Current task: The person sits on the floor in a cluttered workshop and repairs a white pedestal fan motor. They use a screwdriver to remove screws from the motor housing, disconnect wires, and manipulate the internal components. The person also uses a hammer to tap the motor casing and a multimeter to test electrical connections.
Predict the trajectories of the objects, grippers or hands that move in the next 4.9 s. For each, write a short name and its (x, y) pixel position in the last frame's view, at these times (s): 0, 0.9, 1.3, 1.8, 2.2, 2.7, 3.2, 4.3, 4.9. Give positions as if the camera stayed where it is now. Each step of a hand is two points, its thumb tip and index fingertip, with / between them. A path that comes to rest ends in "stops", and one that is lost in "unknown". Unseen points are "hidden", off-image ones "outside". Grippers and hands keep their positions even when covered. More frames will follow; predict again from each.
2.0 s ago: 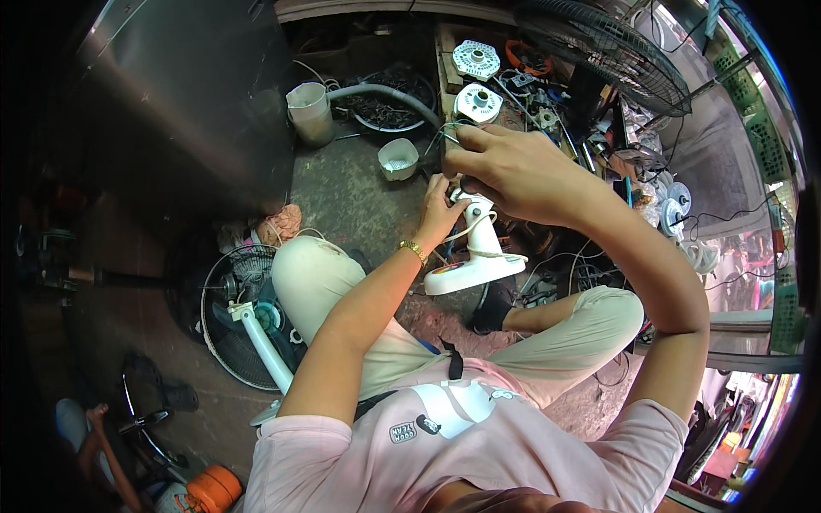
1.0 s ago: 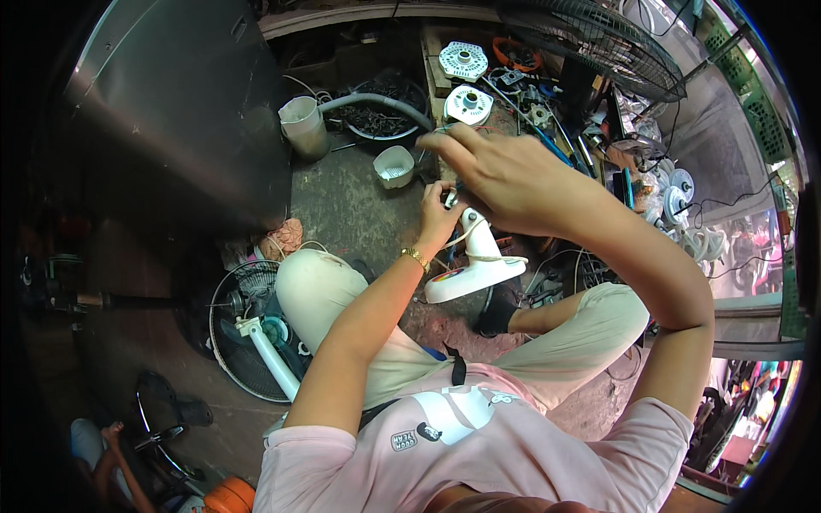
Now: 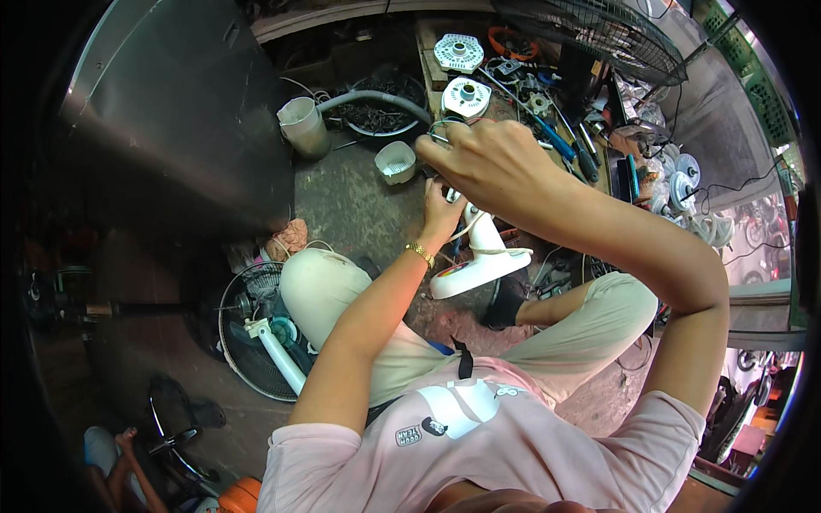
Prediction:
white desk fan body with exposed motor: (482, 233) (481, 231) (485, 236) (484, 253) (483, 263) (489, 262) (477, 226) stops
left hand: (469, 192)/(453, 174) (470, 193)/(454, 175) (472, 191)/(452, 168) (471, 189)/(454, 169) (468, 190)/(452, 172) (477, 188)/(462, 170) (454, 189)/(439, 175) (345, 115)/(331, 106) (320, 109)/(312, 108)
right hand: (456, 174)/(434, 154) (444, 178)/(414, 163) (463, 192)/(439, 174) (461, 194)/(453, 177) (448, 201)/(446, 184) (470, 190)/(475, 176) (563, 258)/(573, 252) (592, 338)/(593, 332) (589, 292)/(606, 285)

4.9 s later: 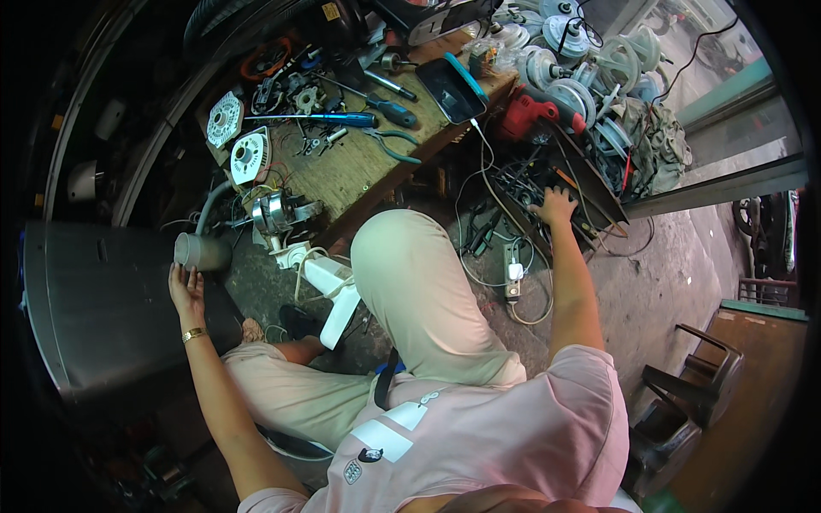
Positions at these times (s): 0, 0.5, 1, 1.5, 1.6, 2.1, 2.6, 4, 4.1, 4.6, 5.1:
yellow-handled paintbrush: hidden hidden hidden hidden hidden hidden hidden hidden hidden (506, 102) (265, 221)
left hand: (175, 262)/(176, 259) (176, 263)/(176, 261) (174, 266)/(175, 263) (176, 263)/(176, 260) (175, 266)/(175, 262) (176, 269)/(175, 264) (175, 267)/(175, 262) (172, 263)/(172, 257) (174, 261)/(173, 254) (236, 242)/(220, 223) (285, 237)/(271, 196)
right hand: (531, 211)/(548, 191) (570, 203)/(578, 191) (573, 206)/(582, 193) (555, 202)/(559, 188) (553, 189)/(556, 181) (556, 186)/(561, 178) (516, 166)/(516, 159) (532, 173)/(531, 168) (531, 174)/(530, 167) (519, 121)/(510, 102) (299, 220)/(279, 216)

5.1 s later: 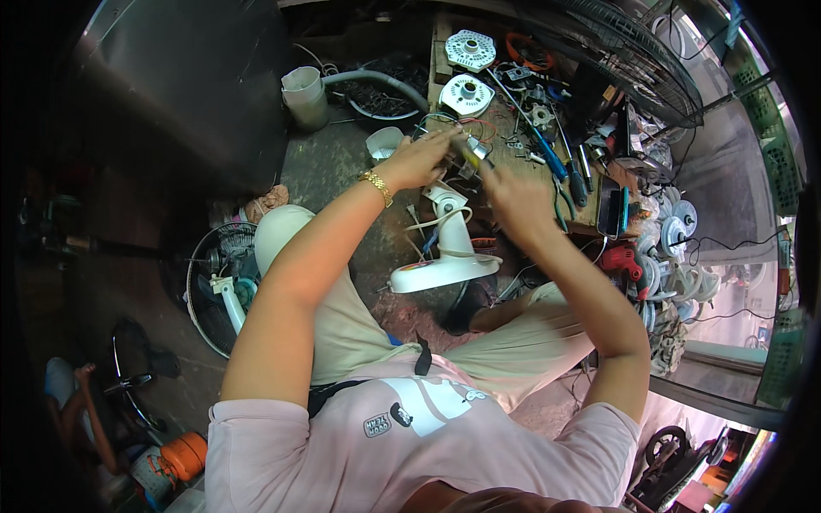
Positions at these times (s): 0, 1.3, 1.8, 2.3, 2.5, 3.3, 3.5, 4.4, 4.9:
white desk fan body with exposed motor: (450, 222) (466, 225) (465, 227) (463, 228) (463, 224) (465, 223) (469, 221) (444, 210) (423, 200)
yellow-handled paintbrush: (473, 158) (472, 182) (546, 217) (511, 197) (540, 209) (498, 213) (521, 205) (539, 164) (496, 144)
left hand: (437, 174)/(463, 140) (434, 166)/(471, 143) (447, 175)/(468, 139) (465, 177)/(464, 144) (464, 178)/(461, 145) (465, 176)/(467, 133) (459, 168)/(456, 132) (424, 166)/(432, 125) (404, 164)/(412, 124)
right hand: (499, 187)/(489, 168) (492, 199)/(488, 188) (553, 222)/(552, 216) (528, 218)/(530, 205) (541, 232)/(546, 219) (520, 235)/(523, 218) (529, 228)/(531, 212) (557, 170)/(557, 167) (521, 147)/(518, 154)

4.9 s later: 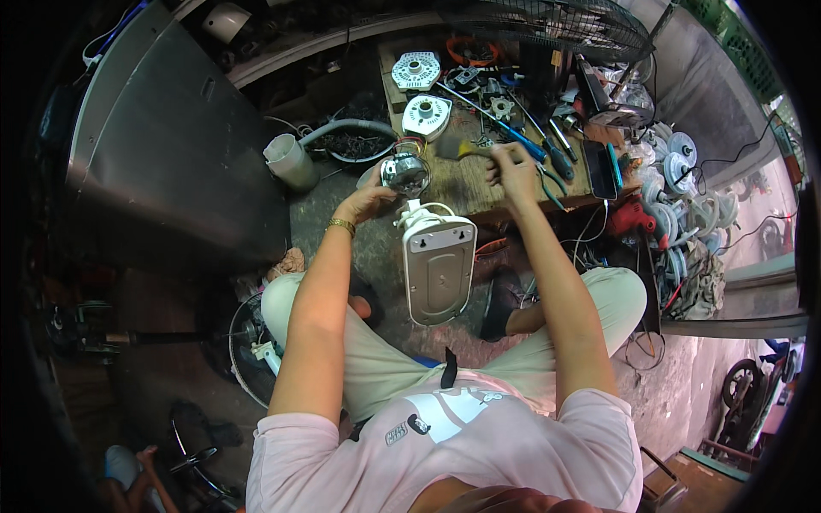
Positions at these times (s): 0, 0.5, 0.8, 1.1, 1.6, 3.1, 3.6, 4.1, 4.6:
white desk fan body with exposed motor: (422, 224) (398, 241) (394, 242) (399, 250) (405, 254) (400, 257) (399, 251) (402, 252) (412, 254)
yellow-handled paintbrush: (470, 151) (470, 172) (440, 174) (460, 179) (445, 158) (419, 189) (432, 176) (457, 157) (511, 167)
left hand: (394, 197)/(392, 157) (397, 204)/(391, 160) (397, 203)/(385, 164) (405, 208)/(392, 166) (398, 210)/(397, 168) (408, 209)/(410, 168) (405, 205)/(416, 165) (397, 208)/(410, 169) (416, 196)/(412, 166)
right hand: (494, 146)/(494, 153) (480, 172)/(487, 178) (465, 154)/(471, 161) (474, 150)/(485, 156) (467, 157)/(478, 163) (457, 206)/(450, 195) (462, 175)/(463, 161) (479, 154)/(489, 150) (524, 172)/(533, 170)

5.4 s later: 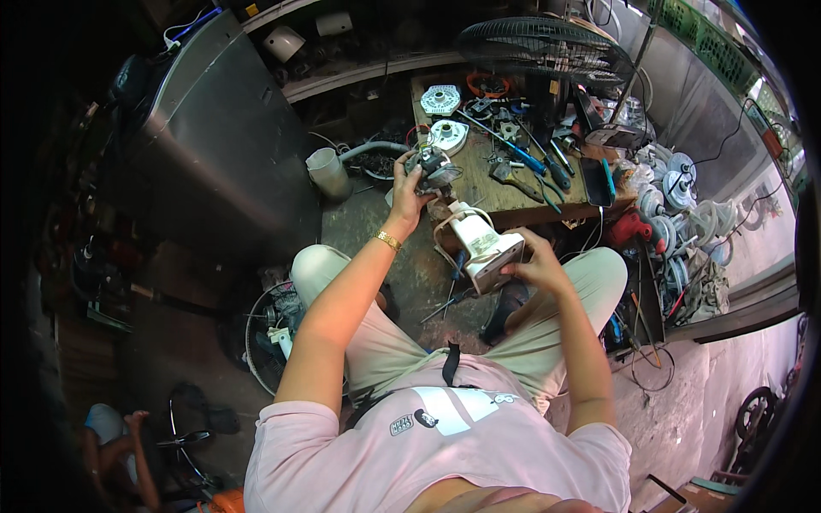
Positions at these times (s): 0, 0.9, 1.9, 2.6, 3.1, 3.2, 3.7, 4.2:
white desk fan body with exposed motor: (467, 224) (458, 257) (444, 258) stops
left hand: (419, 167)/(414, 153) (428, 212)/(446, 176) (414, 221)/(444, 200) (557, 283)/(562, 281) (542, 292)/(572, 286) (529, 280)/(565, 272) (383, 177)/(387, 164) (345, 192)/(345, 182)
right hand: (503, 271)/(504, 238) (479, 316)/(487, 288) (474, 317)/(470, 295) (542, 307)/(542, 302) (545, 325)/(544, 316) (546, 328)/(545, 320) (565, 366)/(566, 365) (610, 332)/(610, 329)

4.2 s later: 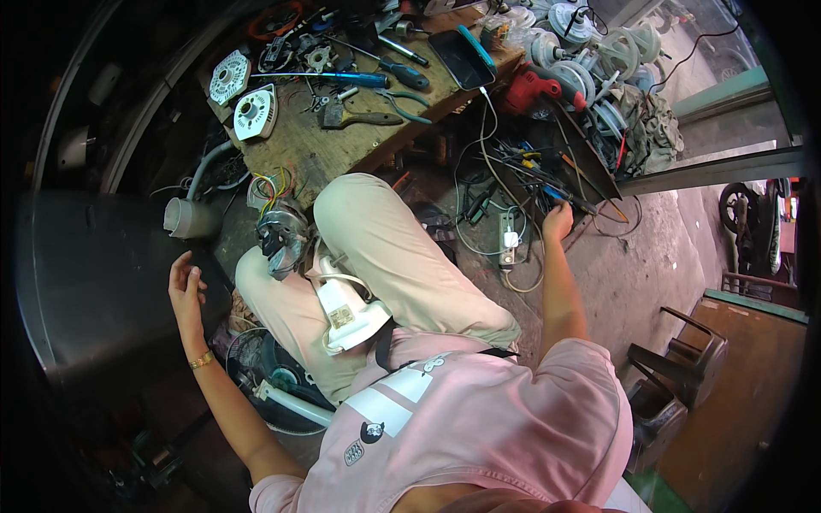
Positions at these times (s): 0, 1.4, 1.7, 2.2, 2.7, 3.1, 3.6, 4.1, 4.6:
screwdriver with dark gray and teal handle: (395, 69) (395, 69) (395, 69) (395, 69) (395, 69) (395, 69) (395, 69) (394, 72) (416, 65)
left hand: (196, 266)/(189, 252) (196, 259)/(191, 244) (196, 266)/(190, 251) (201, 258)/(195, 242) (211, 246)/(205, 228) (225, 236)/(218, 216) (192, 258)/(191, 242) (196, 257)/(195, 242) (219, 242)/(214, 226)
right hand: (555, 203)/(554, 198) (599, 143)/(599, 135) (566, 165)/(572, 159) (549, 180)/(548, 166) (448, 142)/(445, 135) (383, 70)/(380, 65) (429, 211)/(424, 205) (420, 103)/(425, 89) (433, 79)/(439, 68)

